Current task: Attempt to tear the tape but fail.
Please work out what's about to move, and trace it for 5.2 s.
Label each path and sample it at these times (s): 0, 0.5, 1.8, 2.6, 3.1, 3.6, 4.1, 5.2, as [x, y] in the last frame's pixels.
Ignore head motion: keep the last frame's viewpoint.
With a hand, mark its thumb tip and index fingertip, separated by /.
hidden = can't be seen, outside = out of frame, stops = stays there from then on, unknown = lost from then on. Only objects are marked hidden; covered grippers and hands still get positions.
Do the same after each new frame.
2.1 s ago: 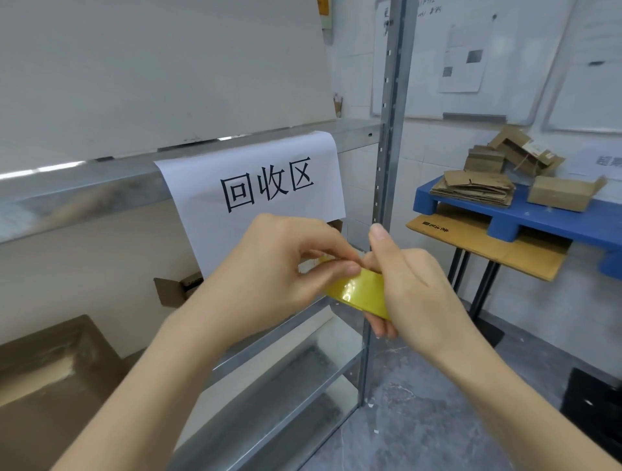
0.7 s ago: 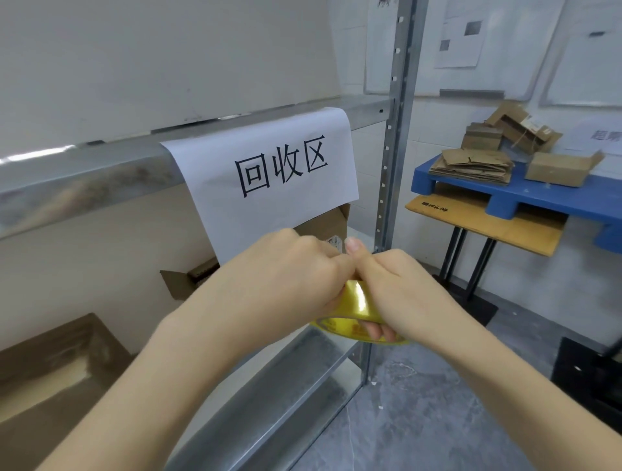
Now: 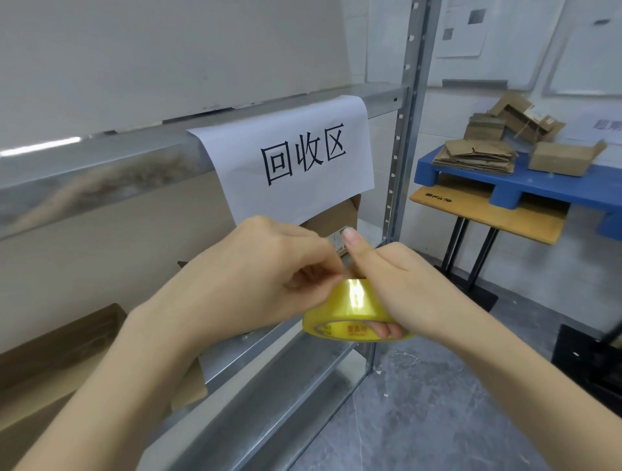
yellow tape roll: [356, 311] [326, 342] [261, 359] [298, 317] [308, 305] [328, 319] [338, 333] [319, 322]
left hand: [330, 279]/[332, 281] [291, 307]/[299, 313] [232, 308]/[236, 313] [262, 284]/[265, 280] [269, 275]/[271, 272] [309, 282]/[300, 293] [330, 284]/[311, 314] [314, 273]/[294, 307]
right hand: [341, 228]/[366, 315] [308, 260]/[339, 356] [251, 293]/[266, 365] [263, 300]/[285, 322] [273, 304]/[297, 320] [293, 320]/[305, 329] [288, 325]/[305, 348] [285, 314]/[297, 320]

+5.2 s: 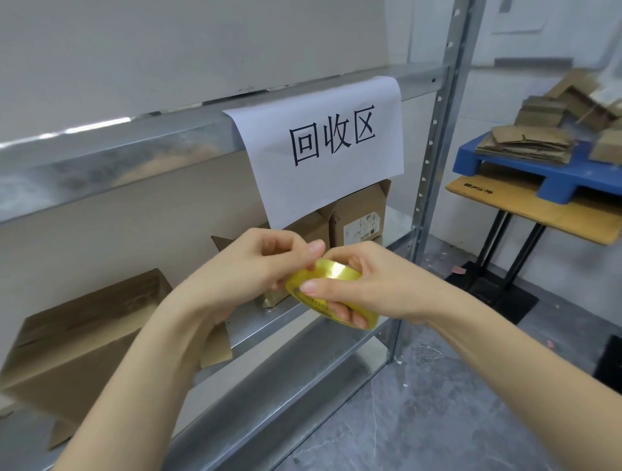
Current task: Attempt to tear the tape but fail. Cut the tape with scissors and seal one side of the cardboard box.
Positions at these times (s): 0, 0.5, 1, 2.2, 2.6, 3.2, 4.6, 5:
yellow tape roll: [331, 293] [328, 285] [320, 285] [134, 269] outside outside outside outside
left hand: [328, 246]/[309, 277] [326, 240]/[303, 268] [317, 245]/[293, 266] [111, 254]/[132, 228] outside outside outside outside
right hand: [301, 283]/[313, 292] [293, 288]/[308, 288] [281, 279]/[296, 291] [224, 309]/[238, 323] [93, 470]/outside outside outside outside

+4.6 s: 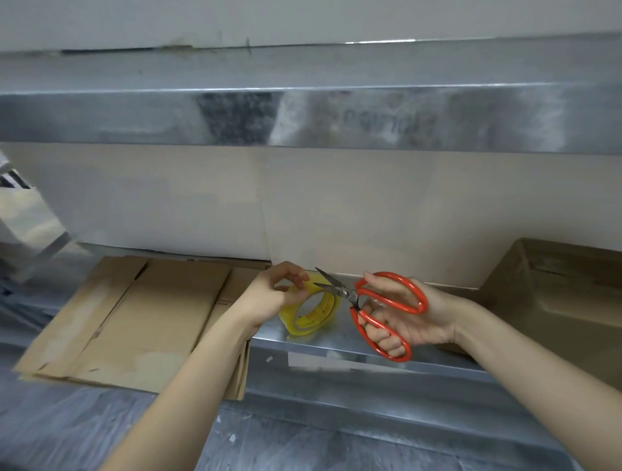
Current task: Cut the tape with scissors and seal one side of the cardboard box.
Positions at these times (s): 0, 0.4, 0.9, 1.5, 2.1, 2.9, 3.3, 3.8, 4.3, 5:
yellow tape roll: [309, 305] [311, 309] [313, 307] [312, 305] [309, 312] [312, 307] [338, 287] [427, 218] [399, 280] [475, 316]
red-handled scissors: [374, 311] [357, 307] [365, 305] [379, 286] [391, 313] stops
left hand: [305, 294]/[307, 282] [310, 301]/[309, 286] [319, 299]/[311, 285] [314, 293]/[307, 288] [310, 302]/[306, 296] [309, 302]/[305, 299] [288, 263]/[285, 269] [283, 301]/[283, 303] [306, 245]/[297, 244] [532, 275]/[504, 270]
right hand: [361, 280]/[369, 326] [338, 274]/[349, 316] [343, 285]/[354, 312] [366, 277]/[386, 293] [312, 277]/[315, 271] [329, 257]/[329, 264] [353, 244]/[350, 254] [460, 214]/[445, 207] [430, 224]/[421, 238] [489, 256]/[473, 266]

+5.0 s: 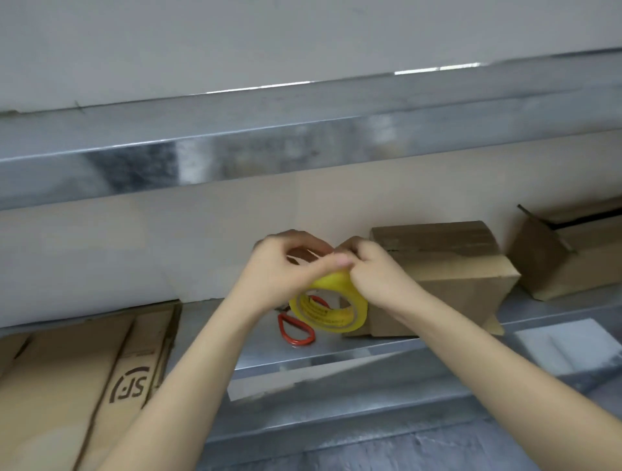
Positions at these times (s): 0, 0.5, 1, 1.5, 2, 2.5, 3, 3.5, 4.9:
yellow tape roll: [328, 299] [438, 317] [537, 323] outside [611, 321] [596, 333] [573, 327] [528, 321] [384, 327]
left hand: [348, 257]/[336, 258] [438, 268]/[428, 274] [509, 247]/[500, 258] [576, 209]/[568, 221] [585, 178]/[587, 192] [499, 190]/[493, 201] [485, 199]/[477, 210] [421, 180]/[422, 196] [372, 213]/[377, 223]
right hand: [335, 248]/[327, 259] [431, 247]/[423, 267] [533, 301]/[515, 309] outside/[605, 323] outside/[601, 333] [586, 283]/[599, 339] [561, 283]/[576, 324] [511, 261]/[509, 332] [368, 293]/[377, 329]

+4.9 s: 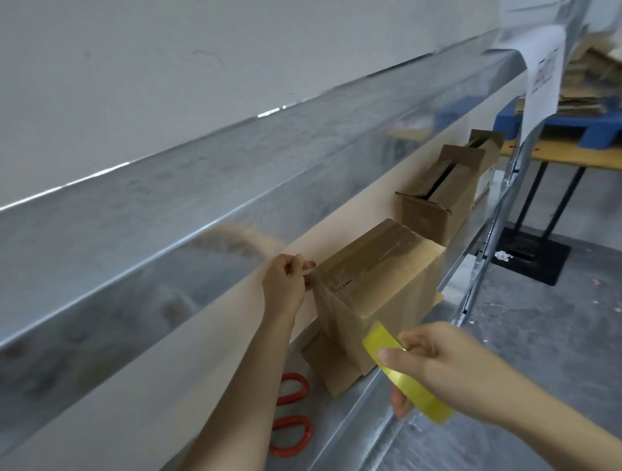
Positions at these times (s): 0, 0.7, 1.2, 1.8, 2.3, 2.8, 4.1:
yellow tape roll: [406, 373] [405, 365] [417, 371] [418, 368] [425, 368] [421, 366] [426, 366]
left hand: [296, 255]/[307, 263] [309, 272]/[313, 273] [309, 274]/[316, 265] [328, 271]/[326, 277] [325, 276]/[330, 267] [324, 283]/[322, 275] [366, 300]/[367, 290]
right hand: [371, 348]/[397, 379] [374, 341]/[389, 366] [380, 348]/[397, 371] [385, 347]/[399, 368] [391, 348]/[409, 372] [387, 345]/[405, 365] [397, 346]/[409, 364]

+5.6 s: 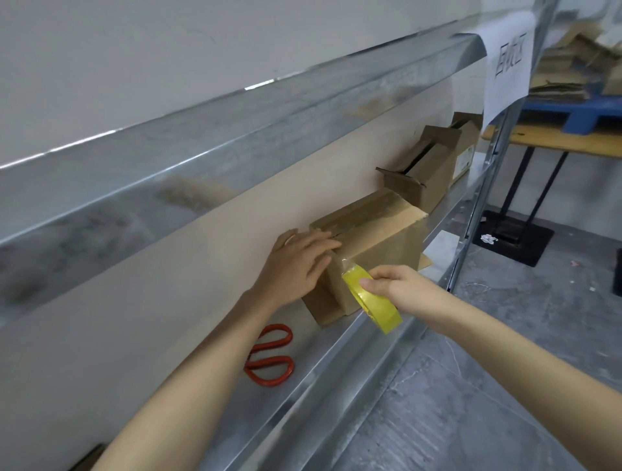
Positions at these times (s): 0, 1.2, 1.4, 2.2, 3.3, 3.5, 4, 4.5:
yellow tape roll: [371, 298] [350, 427] [350, 427] hidden hidden hidden hidden hidden
brown cardboard box with taped bottom: [371, 245] [371, 245] [371, 245] [371, 245] [368, 249] [368, 247] [406, 244] [387, 224]
left hand: [329, 253]/[336, 243] [344, 280]/[336, 238] [335, 269]/[337, 239] [322, 248]/[336, 246] [313, 217]/[316, 231] [313, 215]/[317, 229] [364, 218]/[344, 234] [382, 283]/[349, 257]
right hand: [355, 280]/[355, 290] [310, 347]/[319, 344] [300, 338]/[301, 328] [329, 247]/[339, 245] [379, 206]/[408, 184] [381, 220]/[414, 193] [428, 174]/[430, 200] [435, 239]/[414, 213]

